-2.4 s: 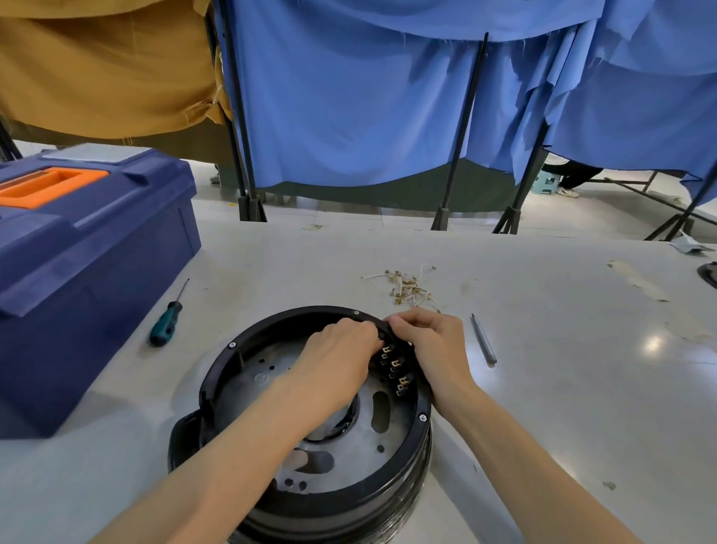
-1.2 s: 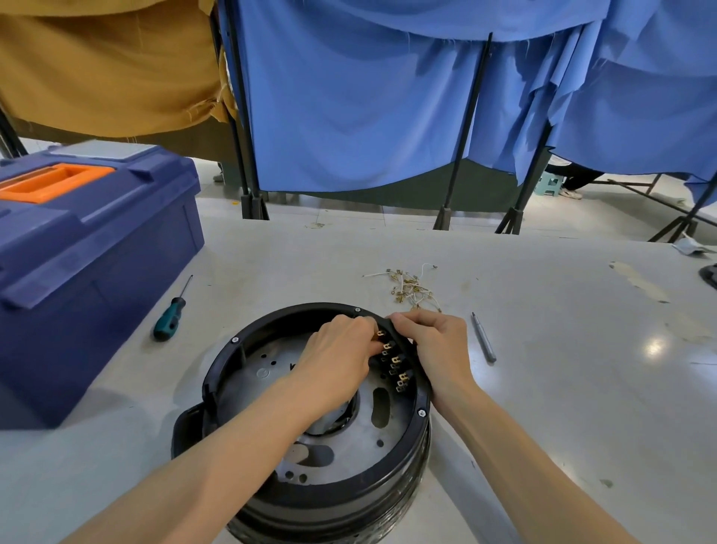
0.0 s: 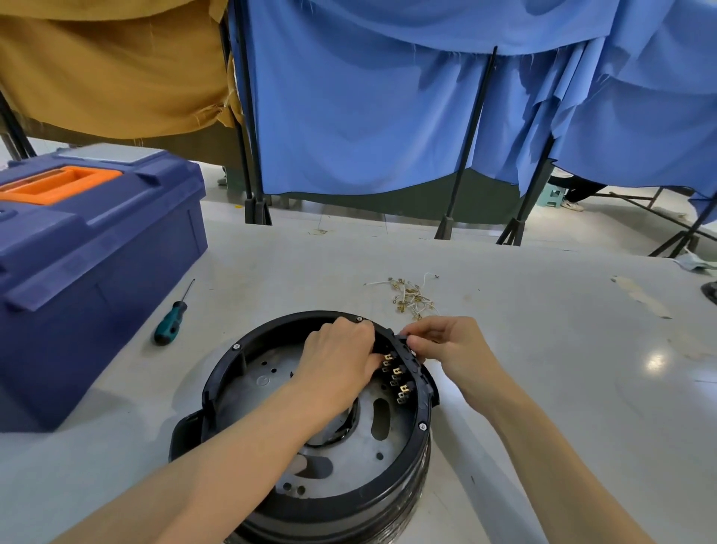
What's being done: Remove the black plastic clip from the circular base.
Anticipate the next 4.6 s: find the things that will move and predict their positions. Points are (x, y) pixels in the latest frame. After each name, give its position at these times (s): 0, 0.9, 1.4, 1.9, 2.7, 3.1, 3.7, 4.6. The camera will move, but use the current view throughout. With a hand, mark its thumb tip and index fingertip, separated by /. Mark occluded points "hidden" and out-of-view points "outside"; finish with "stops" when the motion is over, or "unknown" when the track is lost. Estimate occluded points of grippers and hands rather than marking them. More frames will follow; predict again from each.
round black and metal base: (317, 419) (316, 418) (315, 421) (302, 430) stops
black plastic switch clip: (404, 341) (441, 373) stops
left hand: (381, 345)/(367, 341) (383, 348)/(369, 345) (382, 359)/(378, 361) (386, 375)/(380, 380) (380, 364)/(372, 363) (380, 364)/(370, 362) (378, 366)/(368, 371) (380, 374)/(377, 376)
right hand: (410, 342)/(401, 342) (441, 358)/(449, 367) (420, 344)/(416, 351) (392, 352)/(380, 353) (397, 371)/(394, 361) (399, 370)/(393, 361) (397, 371)/(394, 361) (402, 371)/(390, 355)

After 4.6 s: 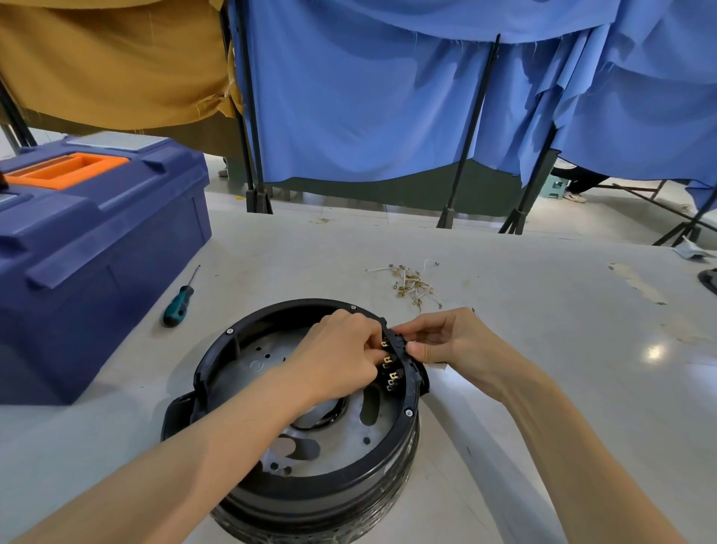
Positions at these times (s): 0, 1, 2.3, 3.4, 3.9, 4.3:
black plastic switch clip: (392, 343) (400, 341) (455, 347) stops
left hand: (381, 353)/(378, 355) (370, 352)/(369, 359) (377, 352)/(381, 357) (396, 360)/(374, 373) (393, 354)/(380, 369) (394, 357)/(384, 369)
right hand: (401, 349)/(390, 334) (403, 352)/(392, 335) (477, 331)/(471, 337) (413, 371)/(403, 358) stops

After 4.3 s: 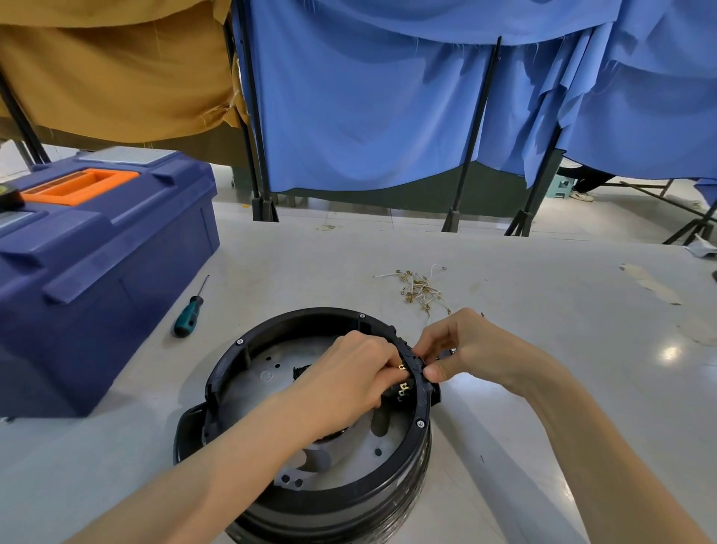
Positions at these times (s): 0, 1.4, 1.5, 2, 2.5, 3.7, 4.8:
black plastic switch clip: (408, 368) (481, 366) (471, 376) (454, 378) stops
left hand: (405, 364)/(394, 377) (396, 376)/(395, 381) (398, 378)/(397, 382) (389, 379)/(396, 382) (414, 391)/(407, 393) (403, 389)/(400, 396) (406, 390)/(399, 397)
right hand: (422, 380)/(415, 367) (472, 364)/(482, 358) (465, 380)/(479, 372) (450, 375)/(467, 368) (421, 377)/(414, 349) (430, 401)/(422, 369) (436, 401)/(414, 359)

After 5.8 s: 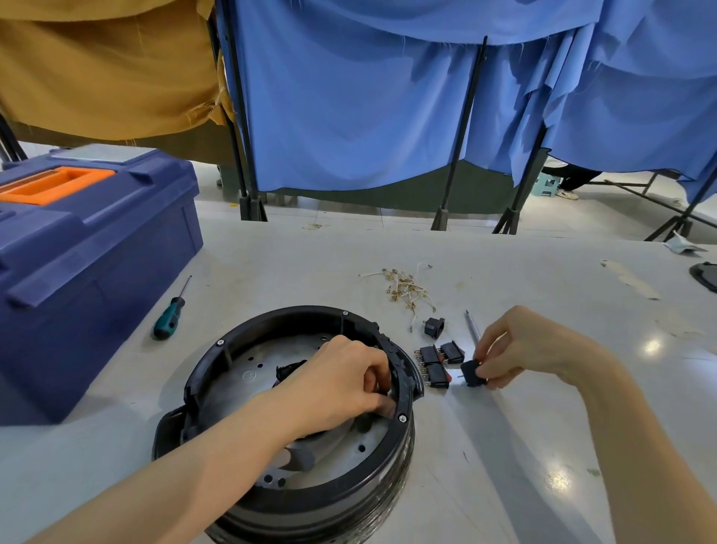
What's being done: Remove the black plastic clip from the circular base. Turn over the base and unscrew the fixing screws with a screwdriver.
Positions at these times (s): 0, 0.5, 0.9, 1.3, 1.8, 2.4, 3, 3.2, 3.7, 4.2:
round black and metal base: (298, 416) (298, 415) (298, 416) (298, 411) (306, 376) (320, 269) (347, 296) (342, 335) (328, 362) (322, 372)
left hand: (398, 402)/(389, 388) (394, 404)/(386, 391) (379, 346)/(382, 358) (452, 451)/(370, 421) (414, 339)/(377, 354) (238, 158)/(239, 193) (232, 254)/(274, 274) (231, 233)/(268, 258) (251, 309)/(258, 309) (238, 324)/(240, 325)
right hand: (487, 376)/(484, 367) (475, 364)/(478, 365) (413, 330)/(421, 356) (400, 359)/(408, 375) (403, 320)/(406, 333) (382, 302)/(371, 293) (429, 288)/(419, 288) (419, 295)/(412, 303) (408, 324)/(404, 336) (409, 336)/(393, 341)

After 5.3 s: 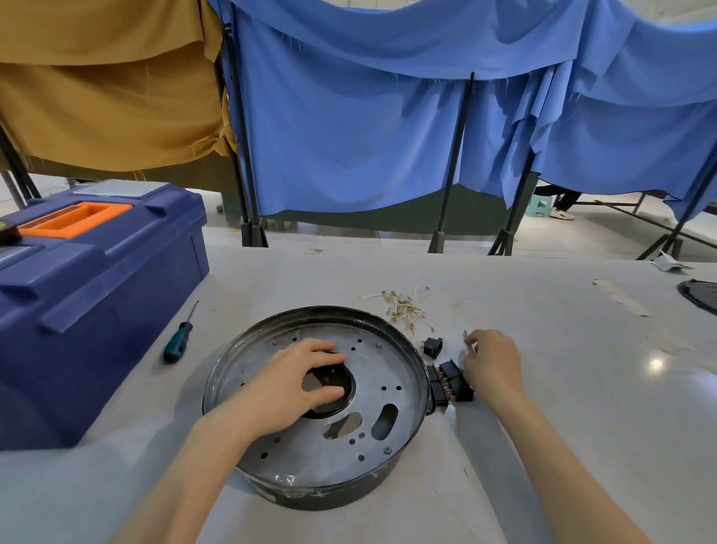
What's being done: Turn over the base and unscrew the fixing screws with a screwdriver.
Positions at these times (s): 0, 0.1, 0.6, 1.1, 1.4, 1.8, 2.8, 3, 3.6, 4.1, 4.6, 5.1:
round black and metal base: (317, 402) (317, 402) (317, 417) (312, 438) stops
slim silver screwdriver: (469, 347) (466, 347) (425, 315) (388, 331) (378, 319) (386, 323) (380, 329) stops
left hand: (343, 383)/(348, 345) (343, 389)/(348, 344) (336, 386)/(350, 356) (361, 352)/(357, 336) (384, 344)/(385, 344) (349, 364)/(371, 353) (358, 363)/(360, 353) (359, 362)/(361, 352) (383, 330)/(388, 330) (387, 336)/(385, 335) (385, 334)/(379, 335) (390, 338)/(381, 337)
right hand: (479, 354)/(470, 348) (473, 355)/(469, 349) (439, 302)/(441, 297) (390, 319)/(401, 299) (365, 309)/(378, 297) (388, 311)/(385, 309) (384, 316)/(380, 315) (383, 317)/(378, 309) (373, 311)/(372, 297) (380, 320)/(376, 312) (359, 302)/(366, 295) (376, 307)/(374, 312)

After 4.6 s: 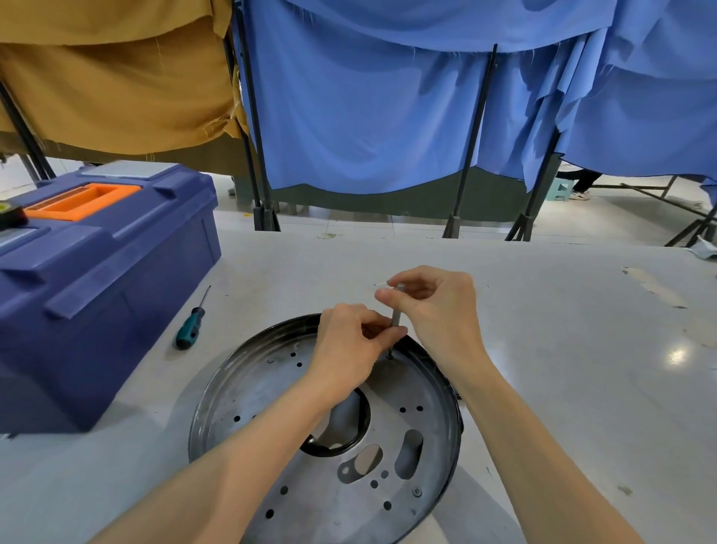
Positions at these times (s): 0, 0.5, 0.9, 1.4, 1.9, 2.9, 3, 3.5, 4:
left hand: (404, 324)/(397, 324) (409, 328)/(399, 326) (409, 328)/(397, 331) (399, 335)/(397, 335) (394, 333)/(395, 329) (401, 338)/(395, 330) (397, 339)/(392, 332) (390, 282)/(401, 268) (393, 294)/(411, 280)
right hand: (376, 290)/(385, 283) (395, 295)/(393, 301) (393, 266)/(383, 289) (384, 247)/(401, 289) (399, 246)/(390, 294) (391, 310)/(389, 315) (390, 310)/(389, 314) (384, 308)/(374, 305) (397, 324)/(390, 320)

